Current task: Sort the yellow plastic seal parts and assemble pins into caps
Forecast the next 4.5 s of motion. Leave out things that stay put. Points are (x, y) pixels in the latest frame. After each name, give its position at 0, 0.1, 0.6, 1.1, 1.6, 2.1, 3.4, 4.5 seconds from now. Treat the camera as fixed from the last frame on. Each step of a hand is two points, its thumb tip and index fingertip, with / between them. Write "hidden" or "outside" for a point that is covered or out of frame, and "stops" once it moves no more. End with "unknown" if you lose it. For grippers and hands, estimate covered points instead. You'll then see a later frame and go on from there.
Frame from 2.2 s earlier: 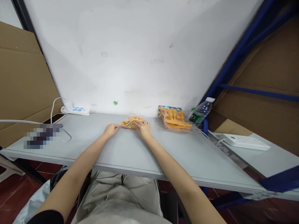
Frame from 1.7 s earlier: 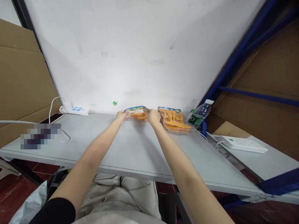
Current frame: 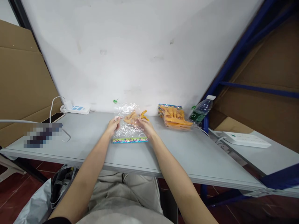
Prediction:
clear plastic bag with colorful header: (129, 124) (130, 124) (130, 122) (132, 118) (133, 121) (132, 124) (122, 106) (75, 114)
left hand: (121, 116)/(122, 119) (121, 115)/(122, 120) (120, 116)/(120, 122) (120, 117)/(120, 122) (119, 117)/(120, 117) (121, 121)/(120, 112) (114, 115)/(123, 109) (81, 113)/(82, 113)
right hand: (137, 118)/(136, 120) (137, 118)/(138, 121) (142, 115)/(142, 121) (144, 114)/(143, 117) (145, 114)/(145, 119) (141, 116)/(142, 119) (148, 114)/(147, 113) (132, 130)/(128, 128)

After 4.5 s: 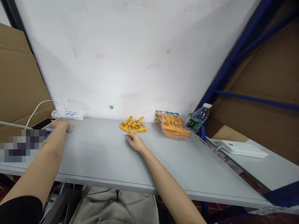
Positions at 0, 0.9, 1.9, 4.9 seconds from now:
clear plastic bag with colorful header: (67, 120) (63, 126) stops
clear plastic bag with colorful header: (171, 121) (171, 121) (171, 122) (129, 119)
left hand: (74, 119)/(75, 119) (84, 127)/(85, 123) (102, 115)/(104, 113) (121, 114)/(125, 111)
right hand: (128, 138)/(124, 136) (129, 133)/(128, 134) (166, 127)/(160, 124) (142, 113)/(141, 115)

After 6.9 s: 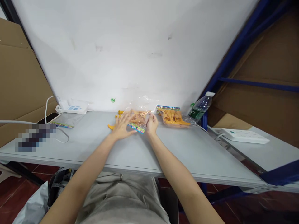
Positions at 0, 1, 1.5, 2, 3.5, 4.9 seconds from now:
clear plastic bag with colorful header: (138, 114) (72, 107) (70, 114) (70, 117) stops
left hand: (134, 129)/(134, 116) (71, 119)/(75, 119) (82, 118)/(76, 118) (79, 120)/(75, 118) (81, 118)/(78, 114) (123, 111)/(121, 111)
right hand: (151, 112)/(147, 113) (136, 119)/(136, 118) (135, 121)/(135, 120) (131, 121)/(133, 120) (165, 117)/(160, 118) unknown

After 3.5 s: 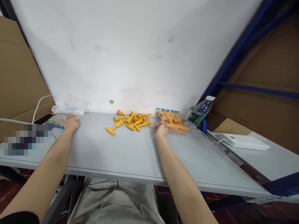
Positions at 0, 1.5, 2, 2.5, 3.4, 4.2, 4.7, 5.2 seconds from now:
clear plastic bag with colorful header: (171, 118) hidden (170, 120) (168, 121) (129, 113) (126, 117) (125, 109) (122, 100)
left hand: (78, 119)/(74, 115) (122, 113)/(119, 113) (119, 110)/(118, 110) unknown

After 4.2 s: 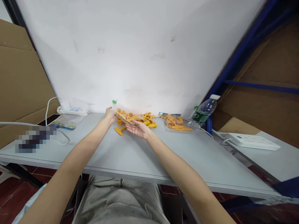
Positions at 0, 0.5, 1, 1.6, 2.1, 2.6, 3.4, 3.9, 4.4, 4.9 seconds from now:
clear plastic bag with colorful header: (129, 116) (128, 108) (125, 100) (137, 94) (131, 115) (132, 117) (131, 122) (134, 121) (132, 123) (130, 126)
left hand: (116, 110)/(112, 105) (116, 95)/(112, 89) (114, 86)/(110, 79) (135, 123)/(132, 109) (127, 120)/(126, 118) (119, 114)/(118, 117) (118, 115)/(118, 120) (126, 120)/(122, 110) (125, 120)/(123, 111) (122, 117)/(121, 112)
right hand: (131, 121)/(130, 120) (136, 102)/(136, 100) (136, 90)/(138, 91) (151, 91)/(152, 96) (142, 120)/(146, 124) (146, 120)/(148, 126) (143, 116)/(146, 121) (147, 116)/(150, 118) (143, 117)/(144, 115) (139, 119)/(139, 118)

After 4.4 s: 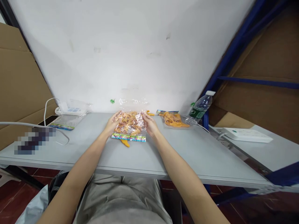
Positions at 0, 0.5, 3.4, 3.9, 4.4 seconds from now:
clear plastic bag with colorful header: (130, 121) (129, 124) (69, 119) stops
left hand: (123, 118)/(122, 110) (120, 116)/(119, 110) (89, 116)/(86, 109) (130, 129)/(134, 122) (127, 126)/(130, 121)
right hand: (141, 115)/(142, 113) (137, 117)/(137, 116) (143, 120)/(142, 116) (149, 118)/(149, 113) unknown

